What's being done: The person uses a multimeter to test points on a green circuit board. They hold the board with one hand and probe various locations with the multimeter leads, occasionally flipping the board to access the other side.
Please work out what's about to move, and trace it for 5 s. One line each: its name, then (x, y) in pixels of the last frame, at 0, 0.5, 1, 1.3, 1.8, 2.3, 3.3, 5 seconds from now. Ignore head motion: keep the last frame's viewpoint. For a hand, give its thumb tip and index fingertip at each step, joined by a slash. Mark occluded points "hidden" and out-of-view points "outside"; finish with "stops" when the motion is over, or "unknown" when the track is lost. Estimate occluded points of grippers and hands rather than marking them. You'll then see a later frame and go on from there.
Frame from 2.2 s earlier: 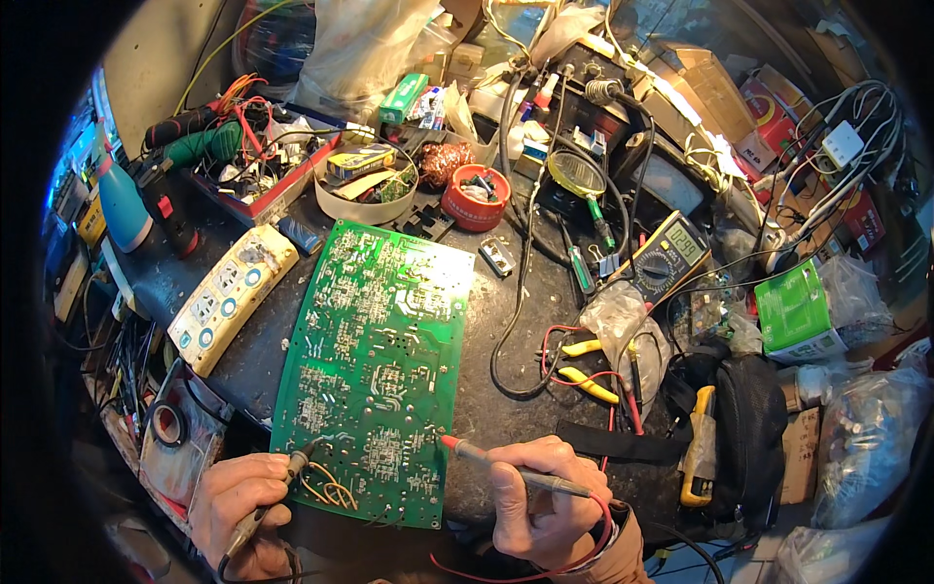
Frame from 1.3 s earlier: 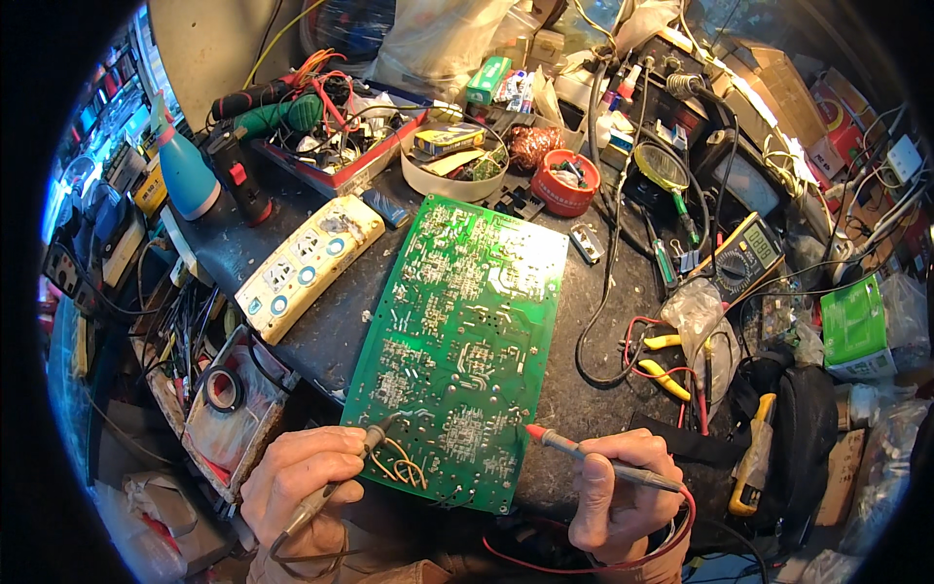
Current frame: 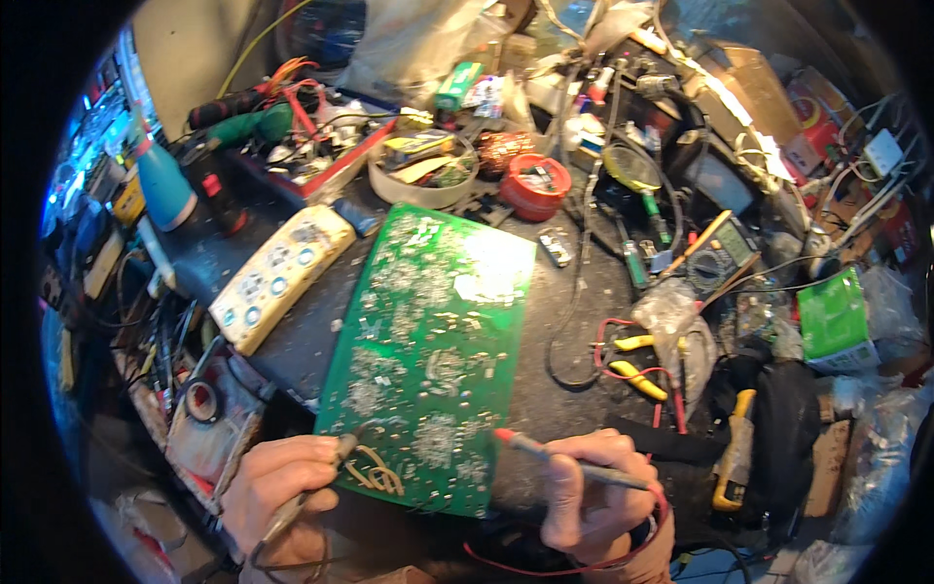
red-tipped multimeter probe: (571, 463) (573, 463) (582, 472) (582, 479) (568, 473) (570, 475) (570, 475) (559, 478)
right hand: (548, 454)/(556, 450) (552, 451)/(560, 450) (577, 469)/(582, 458) (574, 472)/(577, 464) (554, 467)/(559, 457) (559, 469)/(562, 459) (558, 469)/(561, 458) (541, 472)/(545, 464)

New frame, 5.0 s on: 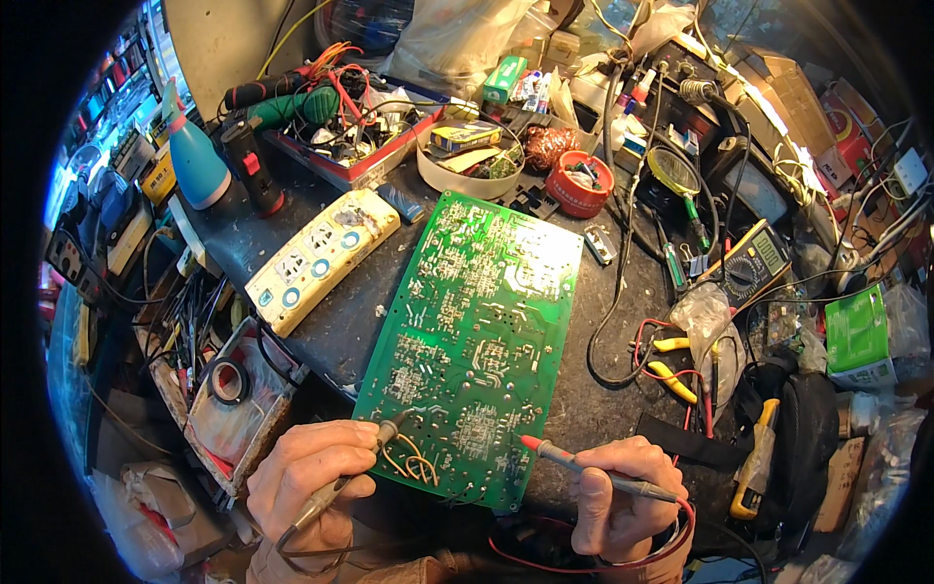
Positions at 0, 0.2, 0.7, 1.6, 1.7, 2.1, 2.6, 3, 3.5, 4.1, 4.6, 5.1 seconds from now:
red-tipped multimeter probe: (598, 473) (599, 473) (589, 474) (599, 469) (601, 472) (595, 472) (589, 478) (583, 476) (578, 476) (625, 470) (622, 464) (616, 453)
right hand: (582, 466)/(585, 459) (583, 466)/(585, 459) (567, 466)/(571, 456) (579, 463)/(591, 455) (582, 465)/(594, 455) (572, 464)/(585, 454) (560, 470)/(573, 459) (557, 468)/(558, 457) (549, 465)/(554, 464) (610, 462)/(619, 454) (614, 454)/(614, 449) (605, 447)/(611, 439)

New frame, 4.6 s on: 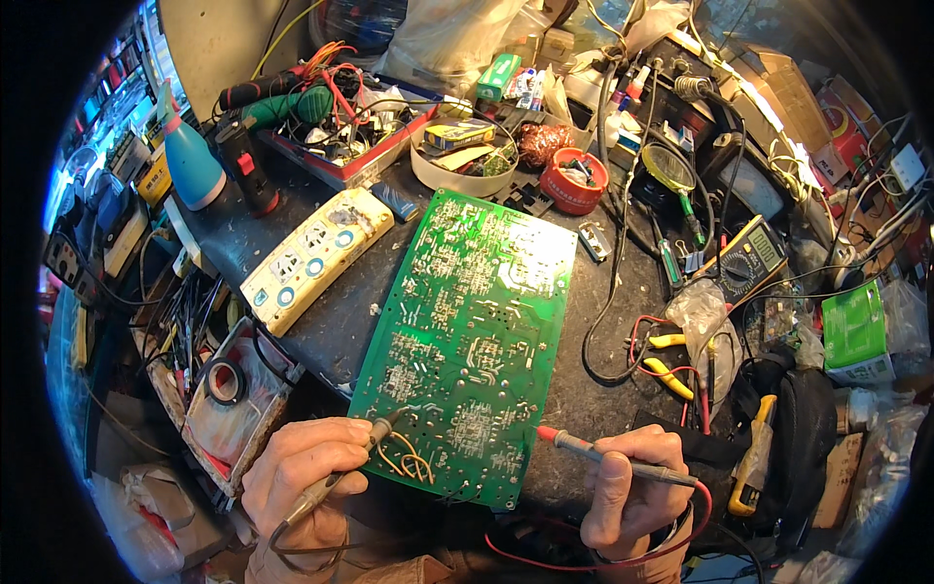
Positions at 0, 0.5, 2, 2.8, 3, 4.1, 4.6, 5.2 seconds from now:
green circuit board: (464, 342) (464, 342) (464, 342) (464, 342) (464, 342) (444, 339) (414, 271) (290, 230)
red-tipped multimeter probe: (617, 461) (612, 450) (626, 490) (664, 493) (661, 492) (652, 475) (653, 471) (644, 462)
black-tipped multimeter probe: (331, 479) (330, 478) (334, 502) (683, 497) (682, 494) (673, 467) (677, 471) (670, 457)
left hand: (383, 477)/(356, 448) (385, 477)/(355, 447) (394, 518)/(360, 479) (501, 523)/(508, 508) (489, 511)/(499, 496) (467, 512)/(483, 512) (323, 419)/(275, 427) (144, 259)/(140, 308)
right hand: (609, 452)/(610, 446) (600, 445)/(606, 437) (608, 488)/(619, 474) (647, 499)/(697, 480) (642, 498)/(693, 479) (654, 469)/(660, 439) (665, 466)/(667, 436) (677, 470)/(676, 425)

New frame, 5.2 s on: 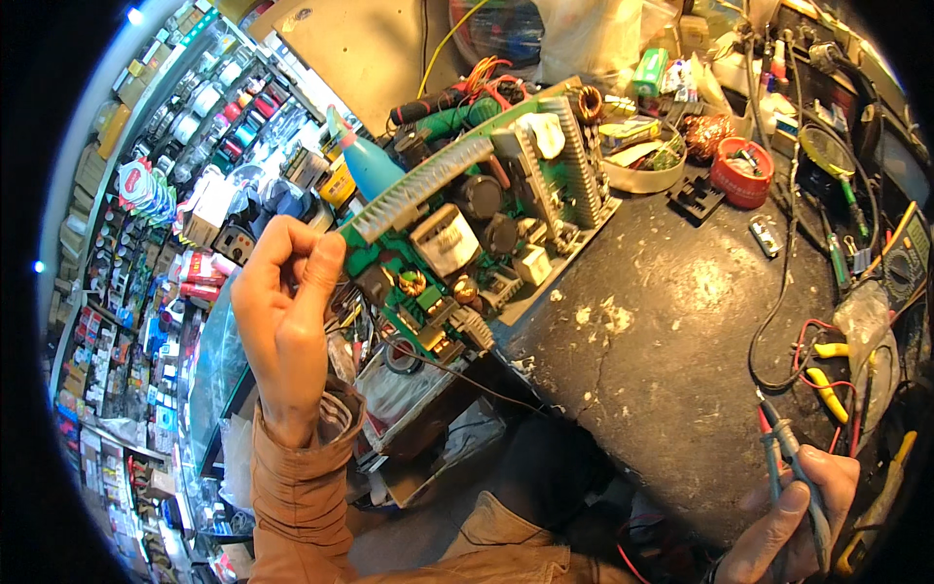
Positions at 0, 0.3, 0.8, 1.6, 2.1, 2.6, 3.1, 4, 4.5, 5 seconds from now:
green circuit board: (474, 222) (475, 222) (470, 235) (478, 239) (479, 238) (479, 254) (485, 244) (614, 331) stops
red-tipped multimeter probe: (775, 474) (764, 463) (761, 461) (758, 463) (757, 465) (755, 458) (755, 461) (766, 477) (695, 469) (637, 486)
black-tipped multimeter probe: (800, 474) (791, 465) (787, 462) (785, 468) (788, 472) (785, 468) (787, 470) (795, 470) (678, 482) (602, 522)
left hand: (332, 236)/(326, 273) (325, 223)/(323, 259) (323, 228)/(323, 257) (336, 245)/(333, 277) (339, 255)/(335, 290) (340, 260)/(338, 292) (350, 275)/(343, 307) (582, 506)/(601, 493) (589, 525)/(603, 509) (593, 535)/(620, 506)
right hand: (802, 490)/(815, 438) (792, 484)/(807, 429) (791, 481)/(803, 427) (787, 470)/(794, 430) (787, 471)/(794, 427) (786, 470)/(793, 426) (787, 467)/(787, 428) (789, 468)/(799, 438) (678, 511)/(695, 506) (641, 553)/(634, 526)

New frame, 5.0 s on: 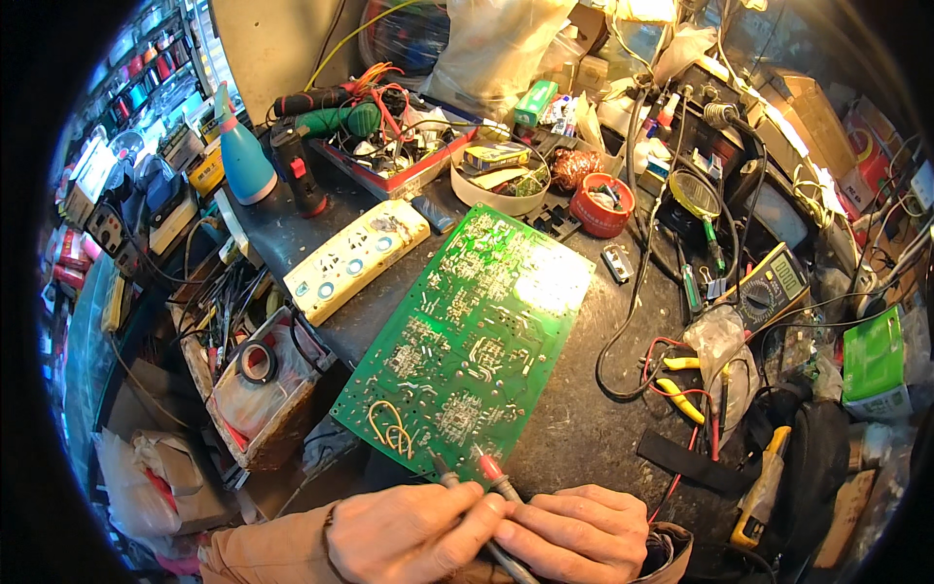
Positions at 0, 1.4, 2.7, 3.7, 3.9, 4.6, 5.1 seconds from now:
red-tipped multimeter probe: (505, 488) (612, 466) (610, 472) stops
black-tipped multimeter probe: (479, 523) (304, 442) (336, 402) (344, 393) (343, 391) (296, 443) (348, 440)
left hand: (473, 536)/(493, 506) (320, 446)/(324, 419) (384, 404)/(368, 380) (388, 393)/(376, 371) (387, 392)/(375, 372) (326, 445)/(321, 416) (397, 439)/(383, 415)
right hand: (525, 546)/(511, 523) (612, 463)/(608, 438) (609, 468)/(606, 442) (608, 471)/(608, 439) (608, 469)/(608, 439) (608, 470)/(608, 457) (604, 472)/(606, 447)

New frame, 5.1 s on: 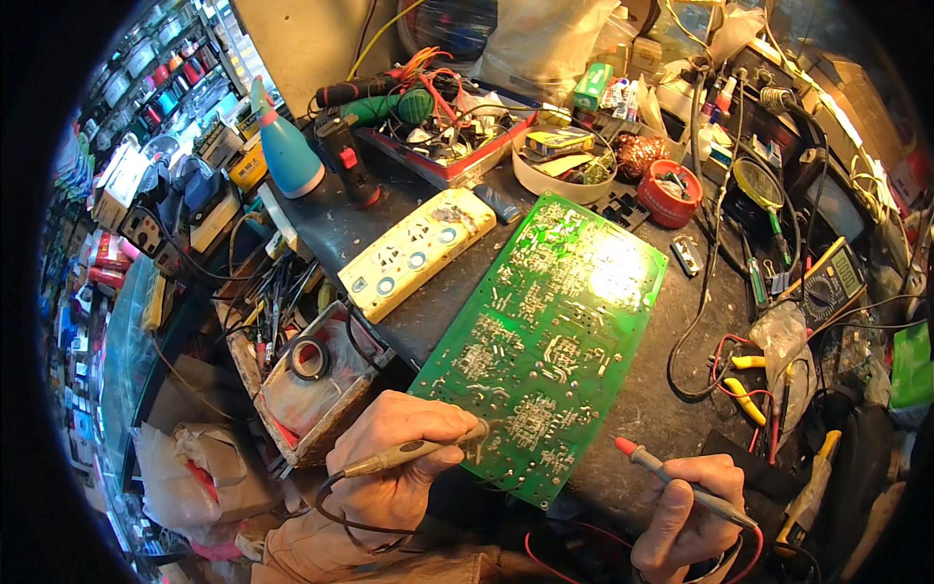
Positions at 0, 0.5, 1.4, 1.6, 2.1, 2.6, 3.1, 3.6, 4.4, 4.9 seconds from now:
red-tipped multimeter probe: (683, 486) (682, 483) (683, 484) (682, 483) (680, 484) (678, 473) (665, 467) (659, 470) stops
black-tipped multimeter probe: (414, 450) (368, 420) (450, 401) (451, 399) (451, 401) (458, 430) (455, 431) (456, 427) (459, 420) (445, 426)
left hand: (468, 448)/(453, 422) (410, 420)/(396, 396) (488, 403)/(482, 378) (490, 401)/(481, 376) (490, 405)/(481, 378) (495, 416)/(503, 394) (495, 416)/(503, 394) unknown
right hand: (679, 481)/(683, 455) (680, 482)/(688, 451) (680, 480)/(684, 453) (678, 479)/(684, 453) (676, 482)/(685, 451) (675, 472)/(686, 449) (659, 461)/(660, 442) (649, 463)/(652, 444) (632, 458)/(638, 450) (635, 457)/(641, 449)

